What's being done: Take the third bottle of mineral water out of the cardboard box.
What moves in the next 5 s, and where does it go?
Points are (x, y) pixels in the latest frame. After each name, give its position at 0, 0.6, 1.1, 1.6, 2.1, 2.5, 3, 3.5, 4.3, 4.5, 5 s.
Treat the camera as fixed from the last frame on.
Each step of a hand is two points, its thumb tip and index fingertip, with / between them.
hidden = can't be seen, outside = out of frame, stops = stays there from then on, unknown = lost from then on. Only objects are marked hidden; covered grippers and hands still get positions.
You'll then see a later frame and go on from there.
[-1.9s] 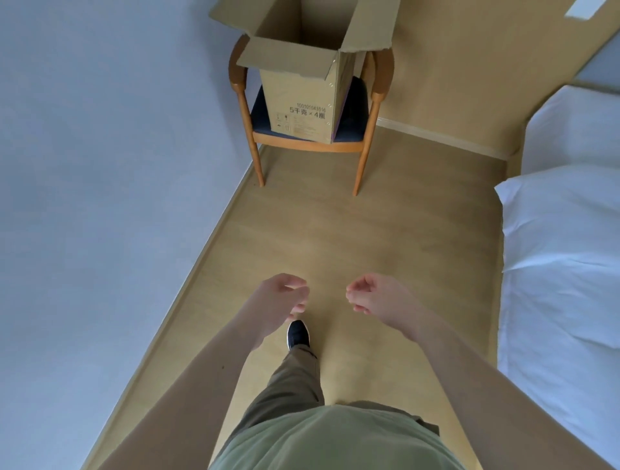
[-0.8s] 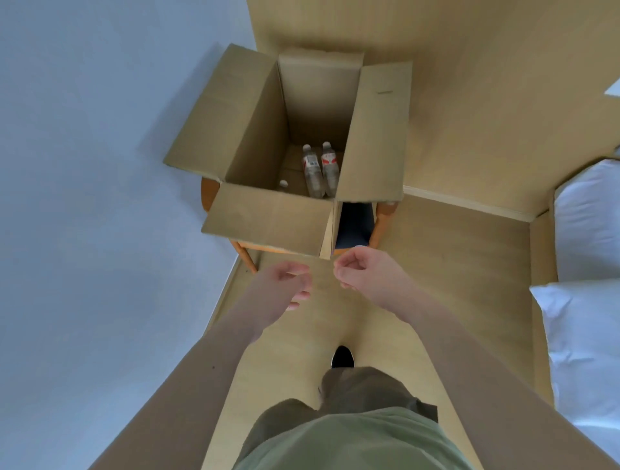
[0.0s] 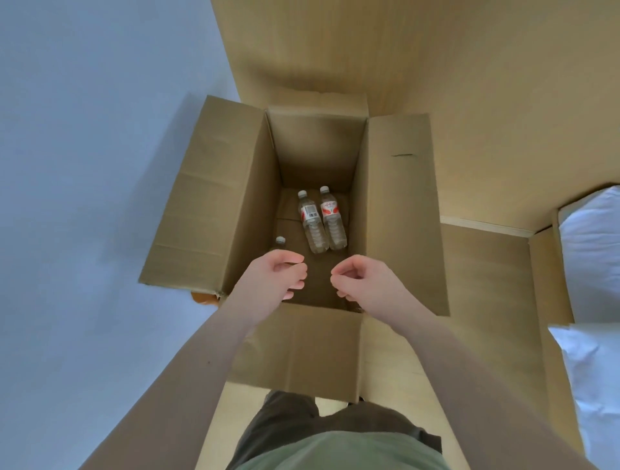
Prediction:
clear water bottle with red and white label: (279, 247) (279, 247) (279, 247) (279, 247) (283, 262) (285, 257) (283, 241) (275, 230) (231, 241) (198, 256) (75, 402)
left hand: (303, 265)/(304, 258) (289, 232)/(290, 230) (285, 244)/(281, 243) (292, 258)/(267, 258) (295, 272)/(272, 269) (298, 265)/(276, 263) (299, 245)/(278, 241) (296, 236)/(269, 223) (255, 232)/(221, 236) (225, 241)/(190, 245) (114, 367)/(85, 365)
right hand: (331, 274)/(330, 275) (308, 241)/(307, 241) (298, 246)/(298, 246) (296, 252)/(298, 251) (298, 255)/(300, 255) (300, 255)/(302, 254) (305, 239)/(307, 236) (305, 235)/(305, 234) (255, 221)/(251, 218) (234, 234)/(228, 234) (133, 334)/(131, 335)

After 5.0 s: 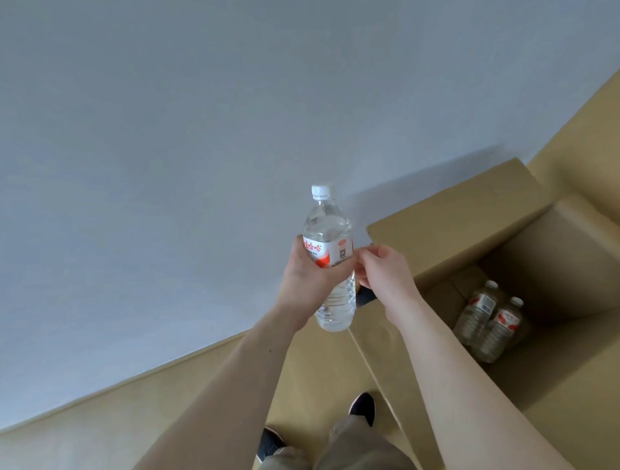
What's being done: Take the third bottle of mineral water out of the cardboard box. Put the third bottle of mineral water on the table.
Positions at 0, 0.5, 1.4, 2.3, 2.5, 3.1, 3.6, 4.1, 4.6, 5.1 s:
clear water bottle with red and white label: (329, 258) (120, 347) outside outside outside hidden hidden hidden hidden hidden
left hand: (357, 262)/(332, 244) (169, 330)/(153, 313) outside outside outside unknown
right hand: (360, 254)/(354, 253) (200, 306)/(197, 310) outside outside outside outside unknown

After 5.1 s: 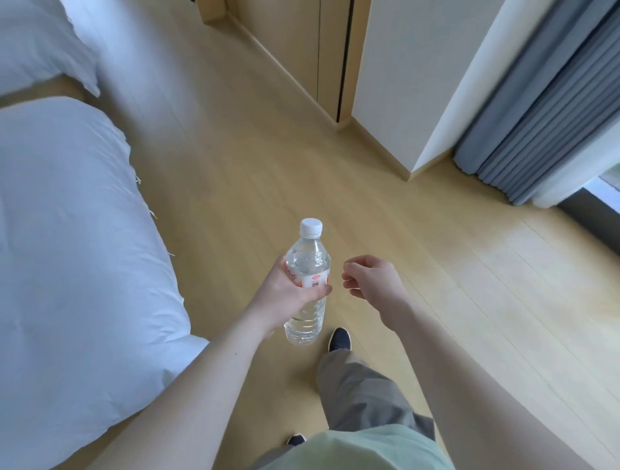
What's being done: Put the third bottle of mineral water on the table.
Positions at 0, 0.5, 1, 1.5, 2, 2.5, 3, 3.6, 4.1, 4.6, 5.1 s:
clear water bottle with red and white label: (307, 282) (315, 180) (285, 113) (252, 58) (237, 15) outside outside outside outside outside outside
left hand: (332, 287)/(315, 260) (337, 182)/(324, 168) (301, 109)/(288, 107) (265, 51)/(255, 55) (249, 11)/(241, 12) outside outside outside outside outside outside
right hand: (350, 270)/(344, 270) (346, 174)/(342, 177) (312, 106)/(308, 109) (278, 59)/(276, 62) (257, 21)/(256, 24) (233, 1)/(233, 5) outside outside outside outside outside

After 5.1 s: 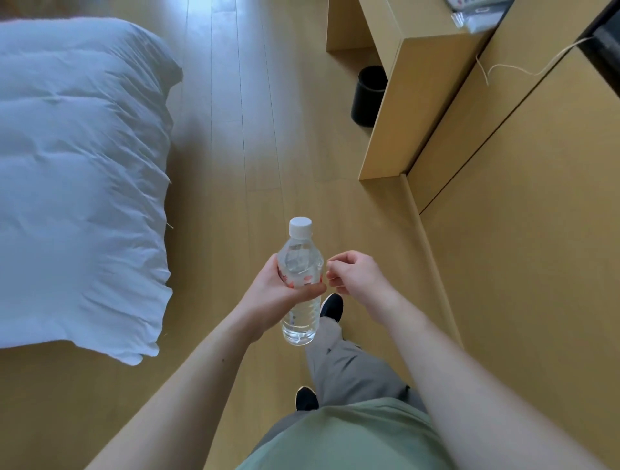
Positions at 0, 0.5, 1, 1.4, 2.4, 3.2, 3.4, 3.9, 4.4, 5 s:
clear water bottle with red and white label: (300, 281) (300, 150) (296, 75) (284, 17) outside outside outside outside outside outside
left hand: (324, 289)/(307, 259) (319, 149)/(306, 138) (312, 72)/(304, 70) (297, 14)/(293, 13) outside outside outside outside outside outside
right hand: (331, 265)/(328, 265) (327, 151)/(323, 152) (321, 87)/(319, 87) (309, 31)/(306, 38) outside outside outside outside outside outside

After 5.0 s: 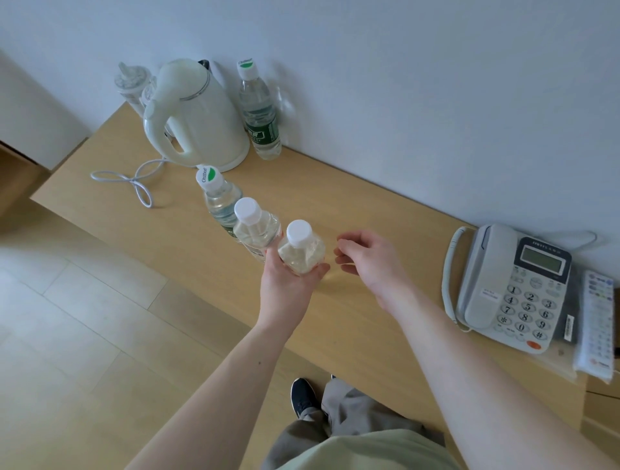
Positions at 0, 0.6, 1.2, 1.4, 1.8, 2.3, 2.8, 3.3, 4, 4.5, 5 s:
left hand: (329, 264)/(292, 235) (323, 267)/(289, 242) (327, 272)/(291, 247) (318, 280)/(278, 261) (330, 313)/(318, 307) (329, 312)/(327, 304) (356, 335)/(357, 327) (437, 445)/(435, 433) outside outside outside
right hand: (342, 244)/(338, 240) (338, 249)/(333, 247) (344, 251)/(340, 249) (342, 253)/(339, 251) (339, 269)/(336, 269) (354, 282)/(348, 279) (389, 323)/(385, 319) outside outside outside outside

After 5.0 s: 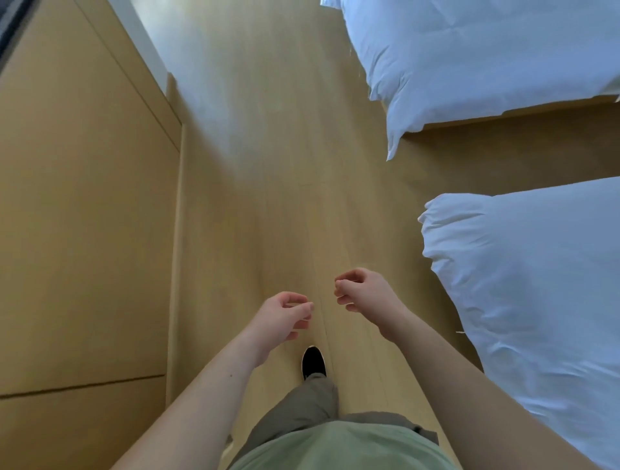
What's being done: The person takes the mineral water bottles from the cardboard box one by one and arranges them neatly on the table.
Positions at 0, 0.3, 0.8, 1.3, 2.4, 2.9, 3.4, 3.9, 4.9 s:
left hand: (311, 303)/(310, 303) (308, 239)/(306, 240) (315, 150)/(313, 154) (324, 78)/(322, 84) outside outside outside outside outside
right hand: (340, 284)/(335, 284) (340, 226)/(336, 226) (342, 139)/(339, 140) (343, 70)/(340, 73) outside outside outside outside outside

